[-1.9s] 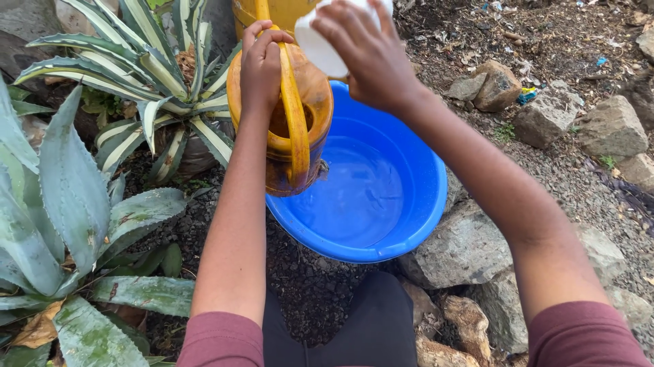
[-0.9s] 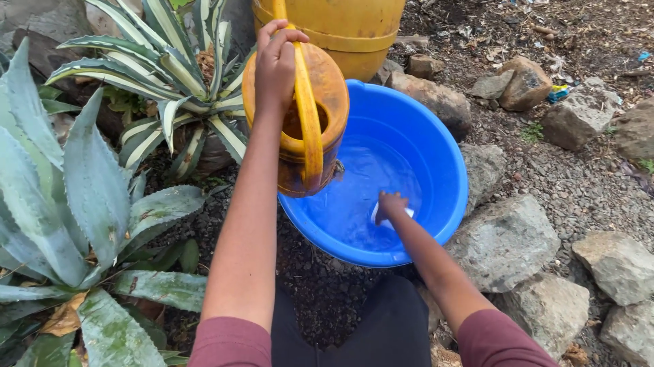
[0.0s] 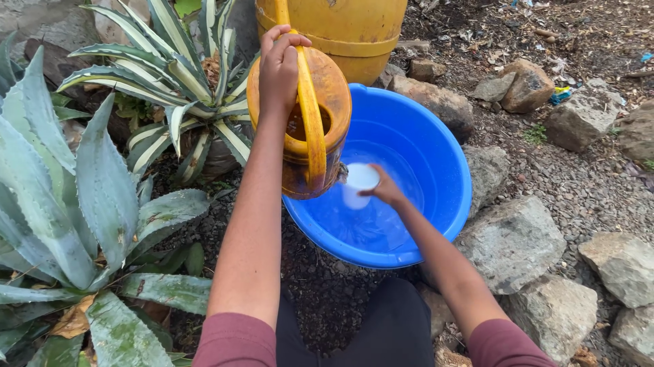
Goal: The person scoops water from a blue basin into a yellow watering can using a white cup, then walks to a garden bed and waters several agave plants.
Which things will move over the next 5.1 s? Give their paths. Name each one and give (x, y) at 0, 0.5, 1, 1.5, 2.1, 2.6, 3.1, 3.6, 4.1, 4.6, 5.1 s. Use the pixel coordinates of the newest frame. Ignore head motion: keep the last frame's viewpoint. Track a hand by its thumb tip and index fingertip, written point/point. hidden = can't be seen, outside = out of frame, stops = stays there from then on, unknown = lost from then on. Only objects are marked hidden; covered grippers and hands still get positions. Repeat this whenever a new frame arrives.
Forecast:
white plastic cup: (359, 185) (406, 97) (379, 67) (383, 50) (389, 30) (386, 26) (383, 23) (350, 42) (377, 66) (381, 208) (352, 232)
right hand: (360, 196)/(366, 164) (402, 115)/(424, 68) (373, 96)/(393, 31) (375, 84)/(392, 19) (381, 62)/(406, 6) unknown

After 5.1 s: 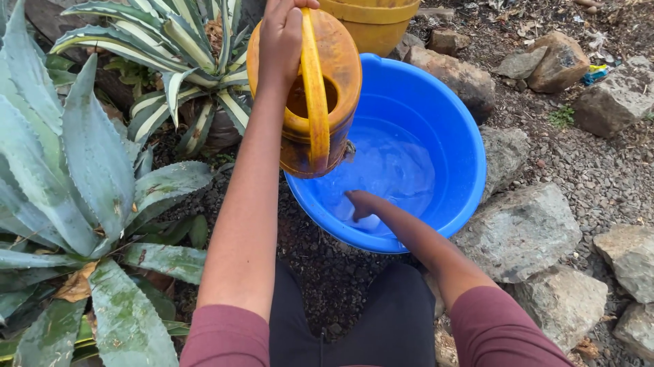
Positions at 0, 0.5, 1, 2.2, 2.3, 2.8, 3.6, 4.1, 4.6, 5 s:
yellow watering can: (308, 92) (299, 92) (301, 96) (304, 97) (305, 99) (303, 98) (291, 82) (245, 278) hidden hidden
white plastic cup: (362, 215) (372, 142) (406, 41) (359, 25) (361, 28) (382, 133) (386, 146) stops
left hand: (294, 17)/(316, 13) (285, 15)/(305, 13) (289, 19)/(310, 20) (304, 17)/(309, 16) (303, 20)/(302, 9) (303, 24)/(277, 2) (285, 37)/(297, 52) (200, 191)/(231, 222) unknown
right hand: (357, 221)/(347, 197) (367, 155)/(384, 122) (396, 77)/(418, 4) (375, 39)/(337, 6) (373, 45)/(338, 10) (372, 127)/(398, 96) (323, 162)/(338, 153) outside unknown

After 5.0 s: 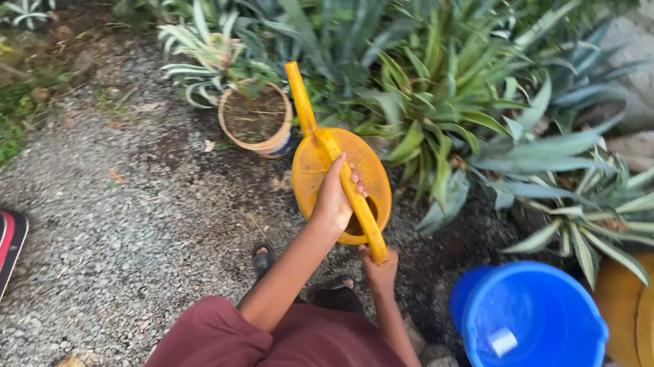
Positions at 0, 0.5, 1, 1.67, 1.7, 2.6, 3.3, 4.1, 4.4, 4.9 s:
yellow watering can: (341, 187) (190, 152) (139, 92) outside outside outside outside outside outside outside
left hand: (341, 152)/(347, 167) (194, 118)/(200, 129) (131, 63)/(140, 74) outside outside outside outside outside outside outside
right hand: (359, 249)/(366, 261) (246, 220)/(241, 221) (175, 155)/(187, 160) (106, 31)/(120, 42) (105, 27)/(120, 38) outside outside/(3, 7) outside/(23, 5) outside/(25, 11) outside/(1, 1)

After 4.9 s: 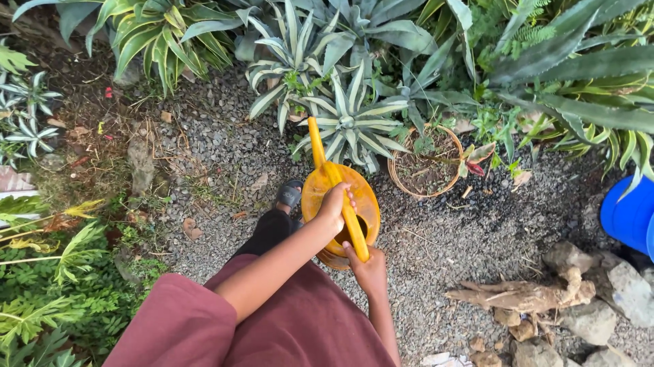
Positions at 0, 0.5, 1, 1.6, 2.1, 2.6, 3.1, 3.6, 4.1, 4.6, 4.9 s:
yellow watering can: (340, 214) (341, 223) (340, 212) (334, 169) (350, 157) (362, 149) (367, 141) (370, 141) (369, 150) (362, 155) (356, 155)
left hand: (349, 183)/(346, 187) (349, 190)/(346, 194) (347, 178)/(343, 181) (339, 135)/(337, 140) (348, 120)/(346, 126) (362, 114)/(360, 120) (368, 104)/(365, 111) (365, 99)/(368, 109) (370, 111)/(370, 120) (367, 115)/(364, 124) (363, 115)/(360, 123)
right hand: (343, 247)/(352, 267) (341, 250)/(349, 270) (340, 237)/(349, 256) (336, 190)/(346, 209) (353, 176)/(365, 195) (365, 172)/(377, 190) (370, 165)/(382, 183) (378, 163)/(388, 180) (375, 168)/(386, 188) (364, 176)/(374, 196) (358, 176)/(368, 196)

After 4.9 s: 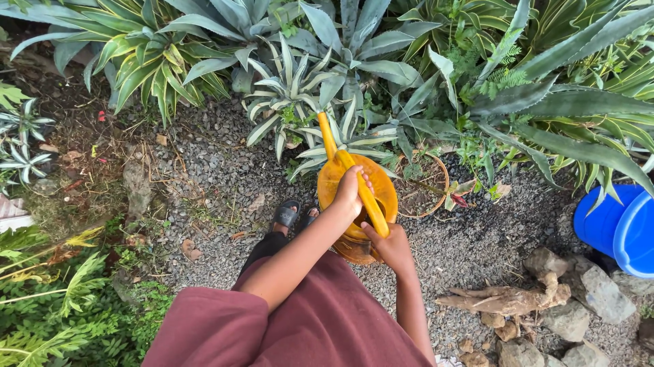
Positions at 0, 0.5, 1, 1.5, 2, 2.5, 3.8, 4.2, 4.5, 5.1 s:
yellow watering can: (357, 206) (360, 211) (357, 217) (340, 210) (337, 209) (337, 207) (345, 214) stops
left hand: (361, 166)/(358, 172) (368, 173)/(364, 179) (363, 178)/(361, 184) (346, 171)/(344, 176) (343, 171)/(341, 176) (340, 169)/(339, 175) (348, 178)/(346, 183) stops
right hand: (360, 229)/(369, 247) (364, 236)/(370, 252) (359, 241)/(365, 257) (341, 235)/(348, 251) (339, 233)/(346, 250) (342, 229)/(351, 247) (351, 236)/(358, 253) (352, 239)/(360, 256) stops

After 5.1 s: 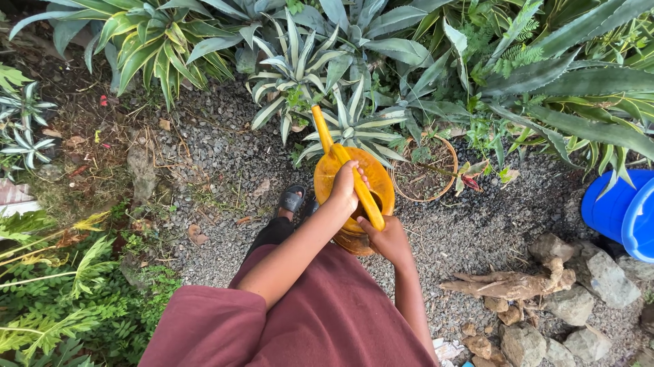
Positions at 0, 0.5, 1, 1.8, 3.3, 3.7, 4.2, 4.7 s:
yellow watering can: (355, 199) (354, 200) (355, 201) (353, 201) (379, 265) (379, 260) (383, 258) (387, 263)
left hand: (357, 161)/(354, 167) (357, 162)/(355, 168) (359, 163)/(356, 169) (358, 167)/(354, 171) (392, 236)/(387, 239) (391, 228)/(385, 232) (396, 226)/(391, 230) (401, 232)/(395, 234)
right hand: (361, 221)/(369, 238) (360, 222)/(367, 239) (358, 225)/(365, 242) (358, 226)/(365, 243) (373, 291)/(374, 305) (376, 285)/(379, 301) (381, 283)/(382, 299) (386, 286)/(388, 304)

